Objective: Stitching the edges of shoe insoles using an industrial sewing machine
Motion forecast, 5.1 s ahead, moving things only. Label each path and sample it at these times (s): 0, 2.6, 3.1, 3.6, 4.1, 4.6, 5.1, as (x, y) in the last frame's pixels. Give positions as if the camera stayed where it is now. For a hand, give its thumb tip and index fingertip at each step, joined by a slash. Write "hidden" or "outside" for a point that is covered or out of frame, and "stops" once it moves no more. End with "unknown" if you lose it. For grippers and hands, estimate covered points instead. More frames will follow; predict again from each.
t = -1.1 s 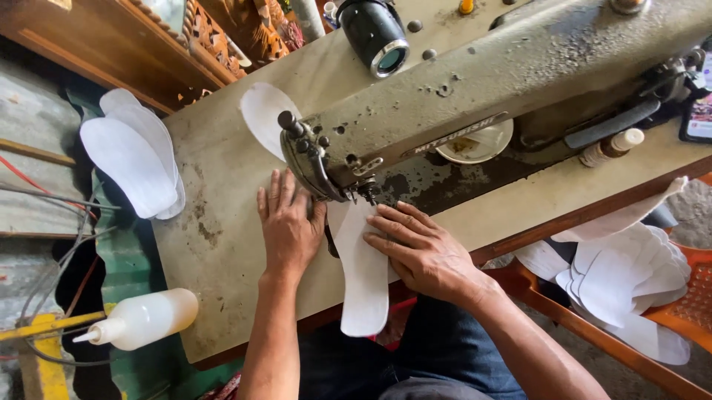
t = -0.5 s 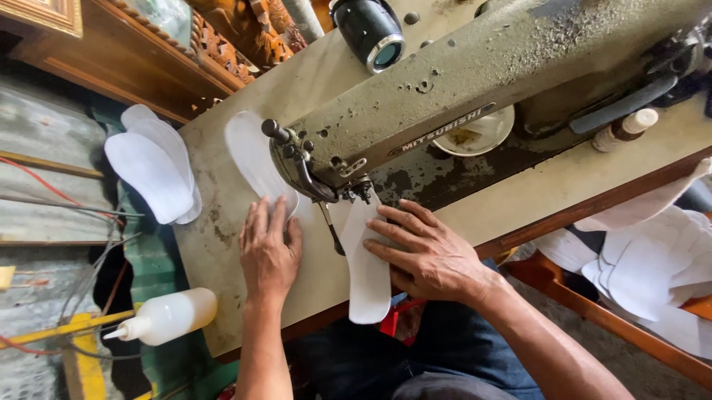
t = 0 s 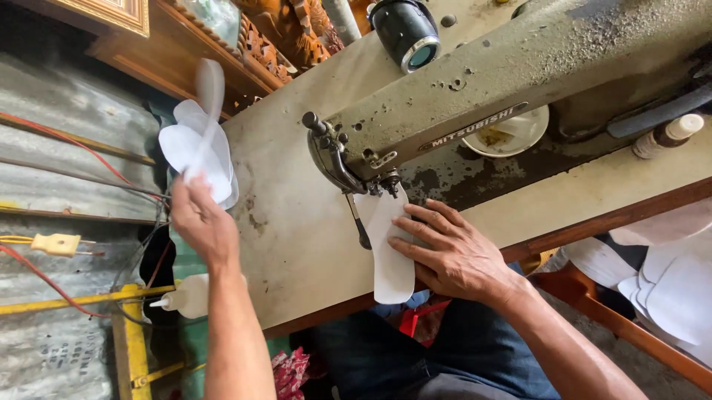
white fabric insole: (207, 122) hidden hidden hidden (229, 165) stops
white fabric insole: (388, 244) (394, 168) (398, 164) (392, 201) (382, 216) (377, 212) (364, 203)
right hand: (410, 258)/(391, 243) (415, 249)/(402, 218) (420, 248)/(408, 223) (415, 262)/(415, 234) (396, 256)/(397, 227) (391, 257)/(392, 219) (381, 254)/(387, 216)

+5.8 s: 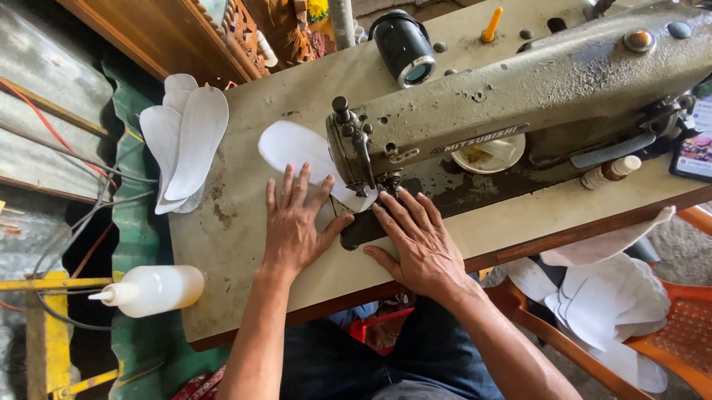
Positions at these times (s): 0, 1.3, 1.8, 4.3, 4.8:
white fabric insole: (311, 161) (379, 244) (378, 238) hidden hidden
left hand: (354, 218)/(332, 179) (425, 311)/(413, 272) (414, 301)/(400, 262) unknown
right hand: (365, 251)/(374, 206) (394, 239)/(386, 213) (399, 237)/(384, 220) (396, 250)/(389, 221) (383, 257)/(378, 222)

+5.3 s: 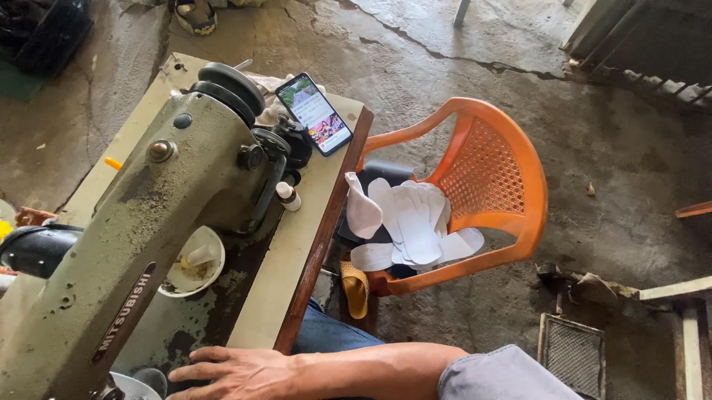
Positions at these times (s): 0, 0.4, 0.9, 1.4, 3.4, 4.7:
white fabric insole: (133, 388) outside outside outside outside outside
white fabric insole: (417, 228) (417, 228) (417, 228) (417, 228) (400, 271) outside
left hand: (183, 375)/(150, 370) outside outside outside outside outside
right hand: outside outside outside outside (400, 264)/(405, 265) (312, 384)/(296, 379)

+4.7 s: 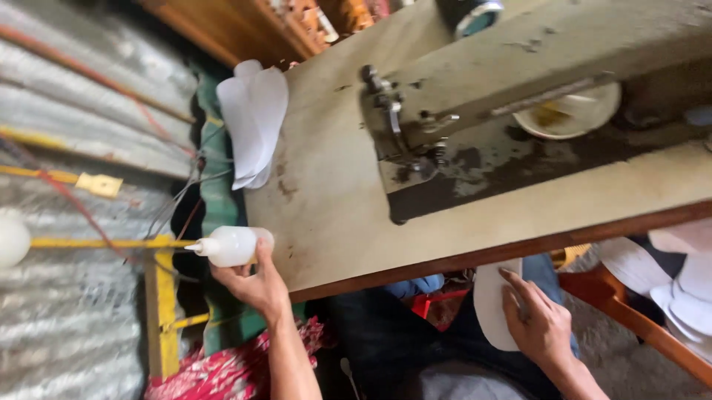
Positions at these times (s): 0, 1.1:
white fabric insole: (496, 302) (539, 309)
plastic glue squeeze bottle: (234, 246) (360, 179)
left hand: (261, 242)/(215, 251) (353, 205)/(372, 162)

